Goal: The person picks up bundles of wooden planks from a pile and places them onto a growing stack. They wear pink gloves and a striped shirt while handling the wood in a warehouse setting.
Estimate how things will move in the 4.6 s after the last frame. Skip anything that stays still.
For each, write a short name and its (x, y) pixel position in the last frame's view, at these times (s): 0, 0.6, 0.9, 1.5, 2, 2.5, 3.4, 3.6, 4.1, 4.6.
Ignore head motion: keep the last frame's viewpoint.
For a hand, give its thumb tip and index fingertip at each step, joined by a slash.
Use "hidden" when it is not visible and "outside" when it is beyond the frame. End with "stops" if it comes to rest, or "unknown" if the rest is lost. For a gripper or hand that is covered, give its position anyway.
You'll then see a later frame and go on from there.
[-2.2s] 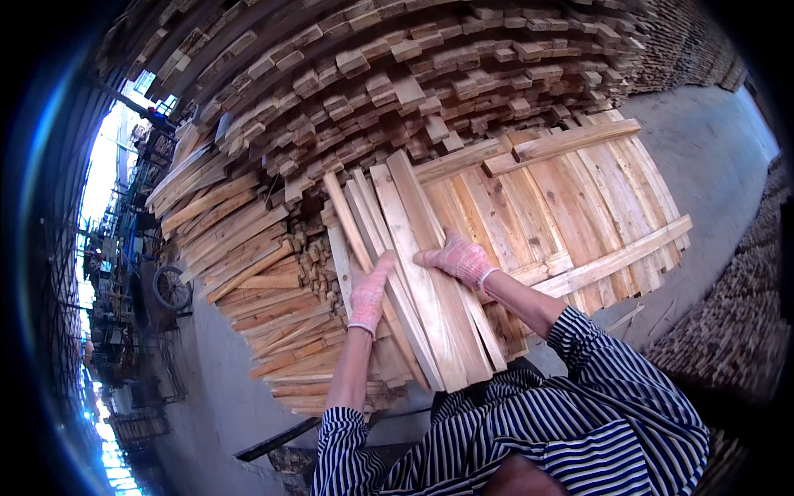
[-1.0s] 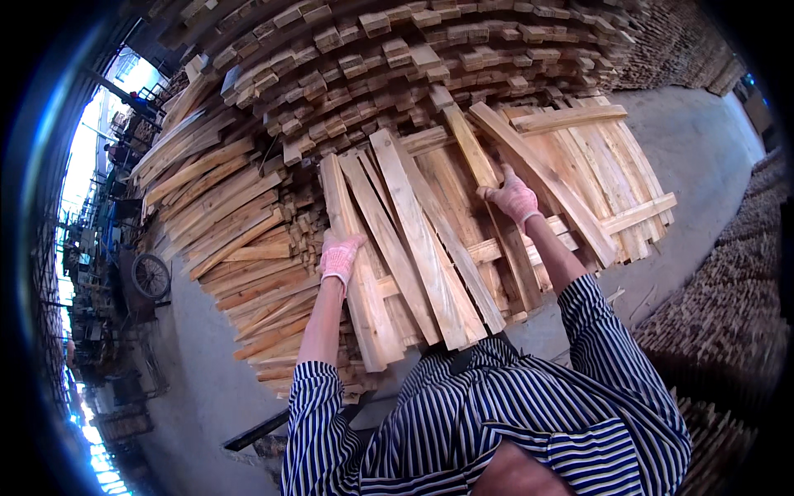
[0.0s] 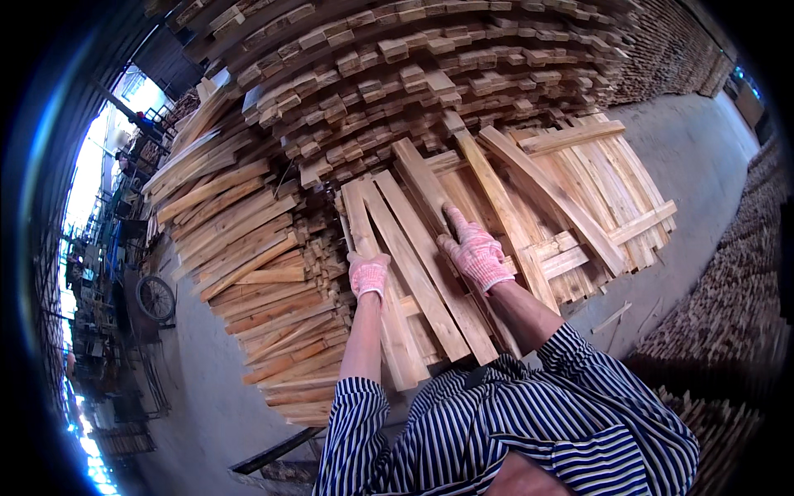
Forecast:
reddish wooden plank: (555, 196) (555, 196) (555, 196) (555, 196) (555, 196) (555, 196) (555, 196) (555, 196) (543, 191) (462, 237)
wide pale wooden plank: (453, 236) (464, 239) (470, 235) (477, 231) (477, 231) (477, 231) (490, 221) (442, 250) stops
tan wooden plank: (437, 263) (437, 263) (437, 263) (426, 248) (436, 247) (424, 267) (424, 260) stops
left hand: (382, 262)/(356, 259) (377, 252)/(352, 256) (361, 252)/(356, 256) (369, 246)/(363, 252) (378, 240)/(371, 240) (368, 245)/(368, 250) (359, 250)/(355, 250) (373, 242)/(369, 243) (365, 247)/(357, 247) (370, 246)/(364, 250)
right hand: (443, 239)/(452, 208) (456, 233)/(463, 200) (458, 235)/(461, 203) (427, 253)/(430, 217) (404, 253)/(407, 228) (405, 242)/(422, 233) (476, 223)/(477, 202) (427, 238)/(434, 221) (523, 199)/(522, 169) (446, 219)/(466, 197)

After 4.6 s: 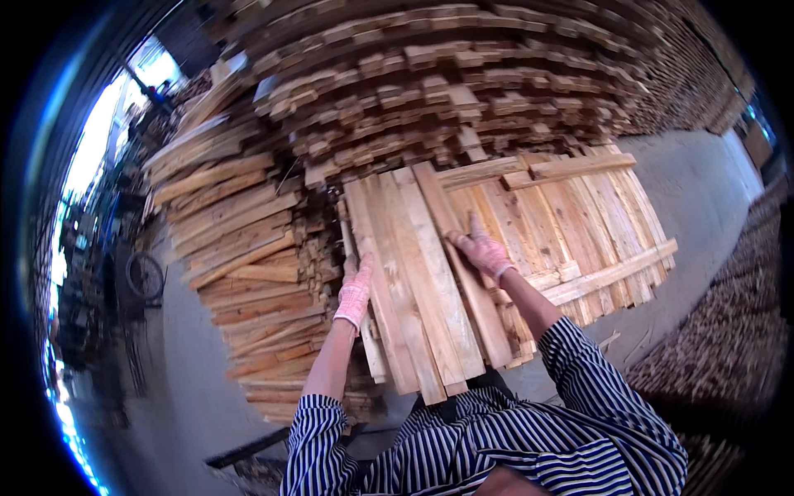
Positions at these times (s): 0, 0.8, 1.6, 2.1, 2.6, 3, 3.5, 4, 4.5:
reddish wooden plank: (462, 260) (413, 262) (415, 265) (420, 261) (420, 260) (385, 283) (385, 283) (407, 267) (416, 265)
wide pale wooden plank: (440, 270) (396, 268) (404, 271) stops
tan wooden plank: (419, 275) (375, 276) (389, 278) stops
knotty pale wooden plank: (401, 285) (357, 285) (371, 292) stops
pinkish-brown wooden plank: (378, 288) (346, 287) (367, 285) (354, 298) (366, 296) (357, 290) (357, 316) (369, 299) hidden
left hand: (362, 257)/(354, 259) (338, 254)/(339, 259) (350, 259)/(326, 240) (344, 271)/(359, 264) (359, 251)/(368, 250) (312, 302)/(320, 298) (358, 321)/(369, 321) (377, 315)/(355, 295) (385, 348)/(367, 315)
right hand: (444, 237)/(466, 215) (417, 239)/(417, 233) (427, 220)/(422, 224) (436, 209)/(434, 212) (437, 216)/(435, 214) (418, 226)/(427, 197) (339, 289)/(324, 269) (382, 245)/(394, 204) (425, 245)/(432, 208)

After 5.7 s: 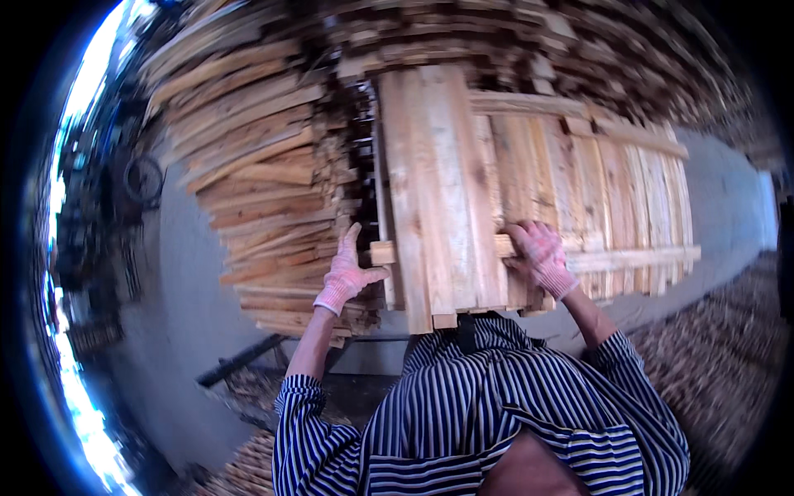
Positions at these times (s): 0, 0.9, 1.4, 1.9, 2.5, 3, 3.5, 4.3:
thick wooden spacer strip: (633, 136) (633, 136) (633, 136) (633, 136) (632, 150) (635, 167) (626, 162) (624, 132)
left hand: (384, 274)/(357, 224) (390, 149)/(383, 146) (374, 128)/(370, 102) (361, 127)/(358, 101) (489, 112)/(479, 84) (591, 173)/(580, 178) (556, 173)/(556, 134) (472, 114)/(479, 90)
right hand: (509, 261)/(508, 231) (455, 166)/(479, 154) (515, 135)/(531, 119) (567, 134)/(572, 113) (612, 152)/(614, 140) (601, 168)/(606, 158) (609, 168)/(606, 151) (622, 130)/(617, 123)

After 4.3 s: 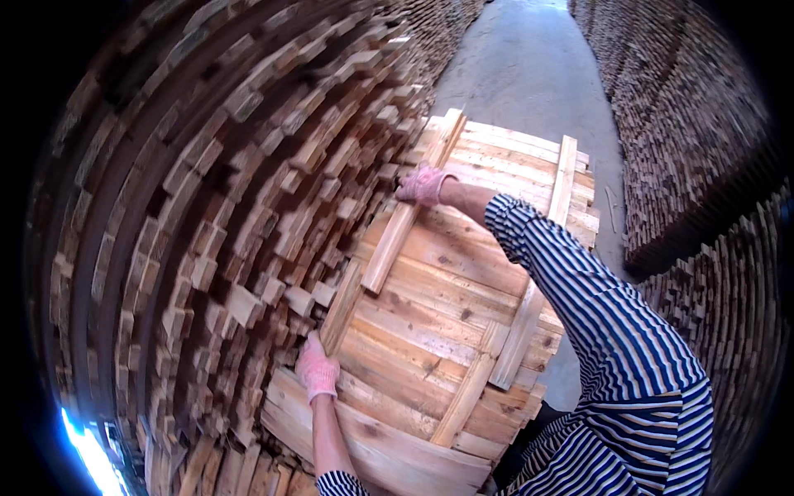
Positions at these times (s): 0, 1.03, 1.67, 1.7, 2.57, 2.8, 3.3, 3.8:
reddish wooden plank: (378, 432) (378, 432) (381, 426) (381, 429) (382, 415) (387, 403) (380, 414) (369, 494)
knotty pale wooden plank: (361, 466) (361, 466) (365, 465) (366, 463) (367, 467) (374, 467) (377, 480) outside
left hand: (330, 359)/(314, 336) outside (363, 464)/(372, 451) (361, 461)/(372, 450) (368, 465)/(361, 448) (346, 490)/(363, 472) (392, 485)/(385, 474) outside
right hand: (413, 197)/(404, 197) (389, 357)/(373, 325) (371, 427)/(379, 392) (369, 428)/(377, 394) (363, 415)/(369, 395) (367, 395)/(369, 380) (361, 407)/(363, 391) outside

